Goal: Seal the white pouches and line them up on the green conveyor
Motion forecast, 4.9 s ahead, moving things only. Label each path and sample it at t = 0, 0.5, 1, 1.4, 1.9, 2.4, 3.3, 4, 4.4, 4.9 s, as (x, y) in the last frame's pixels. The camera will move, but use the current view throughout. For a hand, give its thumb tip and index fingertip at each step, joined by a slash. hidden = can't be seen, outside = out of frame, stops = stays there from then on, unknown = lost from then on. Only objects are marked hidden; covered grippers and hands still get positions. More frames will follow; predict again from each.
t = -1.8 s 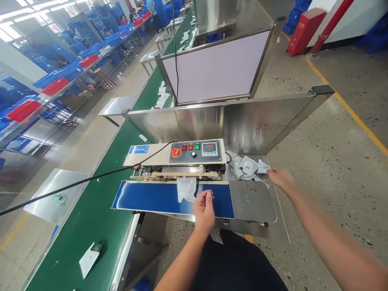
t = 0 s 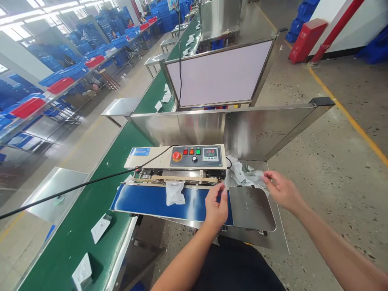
white pouch: (257, 179) (238, 196) (204, 194) (146, 188) (146, 188) (146, 188) hidden hidden hidden hidden
white pouch: hidden (246, 173) (244, 172) (257, 190) (239, 194) (222, 179) (222, 179) (222, 179) hidden hidden
white pouch: (82, 272) (82, 272) (82, 272) (82, 272) (82, 272) (82, 272) (82, 272) (83, 229) (44, 247) (220, 227)
white pouch: hidden (79, 278) (79, 278) (79, 278) (79, 278) (79, 278) (79, 278) (73, 248) (45, 264) outside
left hand: (225, 189)/(224, 184) (226, 187)/(226, 199) (194, 195)/(195, 193) (247, 194)/(247, 185) (226, 191)/(230, 200) (192, 194)/(196, 194) (109, 259)/(115, 259) (123, 230)/(128, 229) (112, 230)/(115, 228) (153, 246)/(156, 242)
right hand: (261, 176)/(259, 175) (243, 188)/(246, 190) (244, 178)/(250, 179) (253, 182)/(264, 186) (245, 192)/(248, 195) (226, 191)/(230, 194) (135, 180)/(134, 178) (118, 211)/(123, 208) (104, 215)/(103, 216) (222, 217)/(231, 215)

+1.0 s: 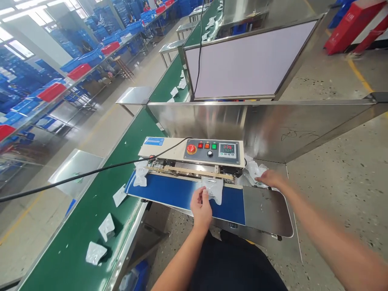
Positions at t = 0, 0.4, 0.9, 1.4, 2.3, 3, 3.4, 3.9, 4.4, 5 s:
white pouch: (213, 189) (156, 177) (156, 177) (156, 177) hidden hidden hidden hidden hidden hidden
white pouch: (257, 172) (272, 192) (248, 194) (231, 177) (231, 177) (231, 177) hidden hidden hidden hidden
white pouch: (107, 227) (107, 227) (107, 227) (107, 227) (107, 227) (100, 207) (69, 218) (233, 225) (255, 168) (260, 172)
white pouch: (95, 253) (95, 253) (95, 253) (95, 253) (95, 253) (89, 223) (66, 234) (115, 276) (229, 222) (251, 198)
left hand: (205, 190)/(206, 188) (265, 195)/(264, 186) (239, 189)/(242, 199) (202, 188)/(205, 188) (120, 236)/(125, 237) (132, 213)/(137, 212) (123, 211)/(126, 210) (161, 232)/(164, 229) (220, 208)/(224, 207) (230, 192)/(229, 197)
right hand: (258, 178)/(265, 180) (272, 184)/(285, 189) (260, 193)/(262, 197) (238, 189)/(242, 193) (144, 168)/(144, 166) (129, 195)/(132, 193) (116, 198)/(116, 198) (236, 216)/(245, 215) (250, 165)/(256, 168) (249, 204)/(242, 205)

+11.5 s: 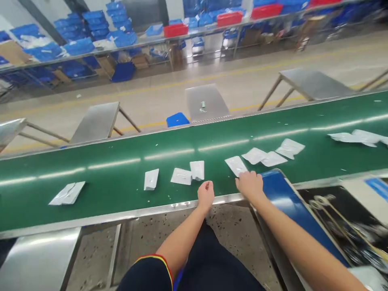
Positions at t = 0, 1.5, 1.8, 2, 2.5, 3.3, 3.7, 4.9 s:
white pouch: (152, 179) (168, 199) (229, 264) outside hidden outside hidden outside
white pouch: (181, 176) hidden hidden hidden outside hidden hidden outside
white pouch: (197, 170) hidden hidden outside outside outside stops
left hand: (212, 181)/(213, 185) (173, 206)/(164, 207) (214, 252)/(214, 255) outside outside outside outside outside

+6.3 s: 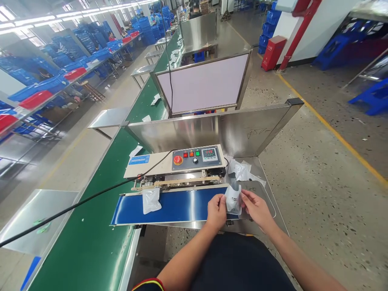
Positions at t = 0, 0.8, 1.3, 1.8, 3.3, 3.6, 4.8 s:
white pouch: (233, 200) (219, 193) (189, 195) (189, 195) hidden hidden hidden
white pouch: (241, 171) (241, 171) (236, 172) (254, 195) (186, 196) (186, 196) hidden
white pouch: hidden hidden hidden (243, 169) hidden (258, 191) (206, 186)
left hand: (224, 195)/(228, 200) (209, 186)/(214, 191) (214, 195)/(217, 192) (246, 194)/(251, 194) (216, 195)/(218, 192) (249, 190)/(250, 187) (183, 206)/(183, 204)
right hand: (239, 193)/(238, 192) (229, 181)/(230, 185) (240, 169)/(246, 172) (254, 185)/(259, 193) unknown

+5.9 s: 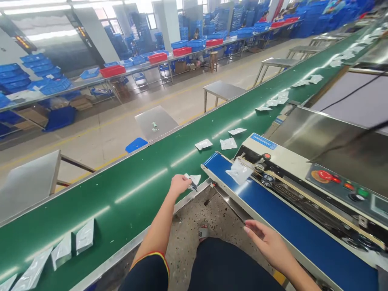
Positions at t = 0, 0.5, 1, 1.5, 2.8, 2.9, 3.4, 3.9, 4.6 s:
white pouch: (195, 180) (361, 268) outside outside outside outside outside outside hidden
white pouch: (190, 183) outside outside hidden outside outside outside (359, 249) (282, 203)
left hand: (189, 183)/(189, 185) (314, 254)/(307, 251) outside/(368, 274) outside/(376, 264) outside/(385, 286) (386, 269)/(377, 278) (382, 262)/(359, 270) (347, 229)/(329, 236) (215, 202)/(215, 205)
right hand: (245, 226)/(242, 224) (339, 257)/(321, 245) outside outside outside outside outside (373, 247)/(361, 251) (292, 253)/(286, 253)

